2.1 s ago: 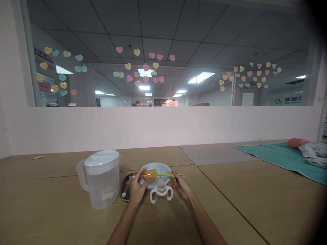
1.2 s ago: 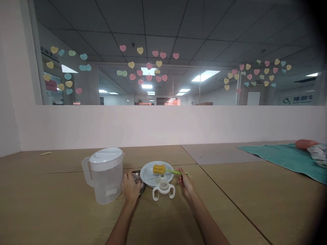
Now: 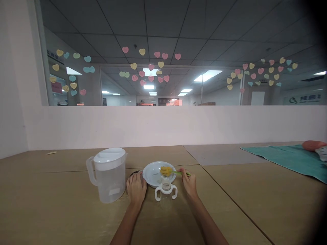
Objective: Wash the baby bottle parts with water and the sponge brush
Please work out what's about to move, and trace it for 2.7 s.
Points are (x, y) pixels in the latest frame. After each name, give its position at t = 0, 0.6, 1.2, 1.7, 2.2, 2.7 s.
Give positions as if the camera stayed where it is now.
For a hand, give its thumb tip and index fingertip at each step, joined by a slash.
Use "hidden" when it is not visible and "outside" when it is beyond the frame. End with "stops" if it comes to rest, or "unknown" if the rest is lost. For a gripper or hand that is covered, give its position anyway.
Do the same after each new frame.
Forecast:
left hand: (143, 178)/(143, 173) (160, 182)/(161, 184) (155, 178)/(157, 175) (154, 181)/(158, 178) (153, 181)/(158, 180) (148, 181)/(153, 180)
right hand: (181, 167)/(178, 173) (183, 166)/(177, 173) (191, 164)/(183, 169) (188, 164)/(181, 171) (190, 165)/(185, 170) (189, 165)/(184, 170)

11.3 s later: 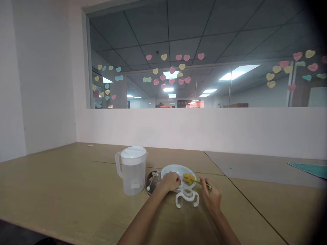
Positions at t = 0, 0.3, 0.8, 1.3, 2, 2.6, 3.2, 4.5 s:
yellow sponge brush with green handle: (194, 181) (194, 181) (192, 181) (187, 180) (184, 180) (187, 175) (188, 178) (189, 179)
white bottle collar ring: hidden hidden (179, 183) (174, 176) (171, 178) (171, 180) (170, 178) (160, 183)
right hand: (202, 179)/(200, 183) (203, 177)/(201, 183) (207, 175)/(203, 182) (208, 173)/(204, 180) (200, 174)/(199, 178) (207, 173)/(205, 177) (209, 173)/(206, 179) (208, 175)/(206, 180)

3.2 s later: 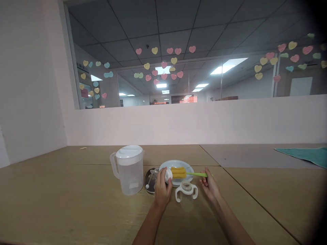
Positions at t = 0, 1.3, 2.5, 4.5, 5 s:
white bottle collar ring: (168, 175) (158, 180) (158, 181) (155, 177) (158, 181)
left hand: (168, 178)/(166, 169) (160, 180)/(158, 177) (160, 181)/(158, 179) (155, 178)/(156, 172) (159, 183)/(158, 178)

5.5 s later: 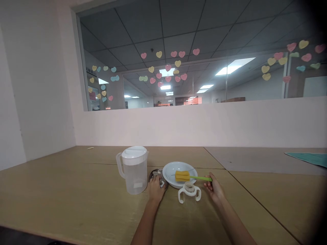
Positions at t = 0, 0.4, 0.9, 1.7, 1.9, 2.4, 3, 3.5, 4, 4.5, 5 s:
left hand: (163, 183)/(161, 179) (160, 178)/(158, 171) (159, 177)/(159, 172) (162, 176)/(164, 172) (162, 176)/(165, 174) (163, 176)/(166, 176) (169, 185)/(171, 180) (192, 204)/(188, 184) stops

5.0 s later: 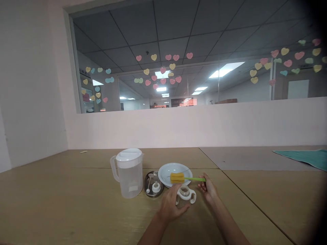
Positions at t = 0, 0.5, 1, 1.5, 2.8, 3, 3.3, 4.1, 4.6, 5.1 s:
clear baby bottle with white handles: (184, 195) (184, 195) (184, 195) (184, 195) (184, 195) (184, 195) (184, 195) (181, 194) (172, 186) (166, 185)
right hand: (203, 172)/(200, 176) (203, 172)/(201, 177) (203, 173)/(201, 177) (203, 172)/(200, 177) (203, 172)/(200, 177) (203, 172)/(200, 177) (203, 173)/(200, 177) (205, 171)/(202, 177) (206, 166)/(202, 173) (207, 166)/(203, 174)

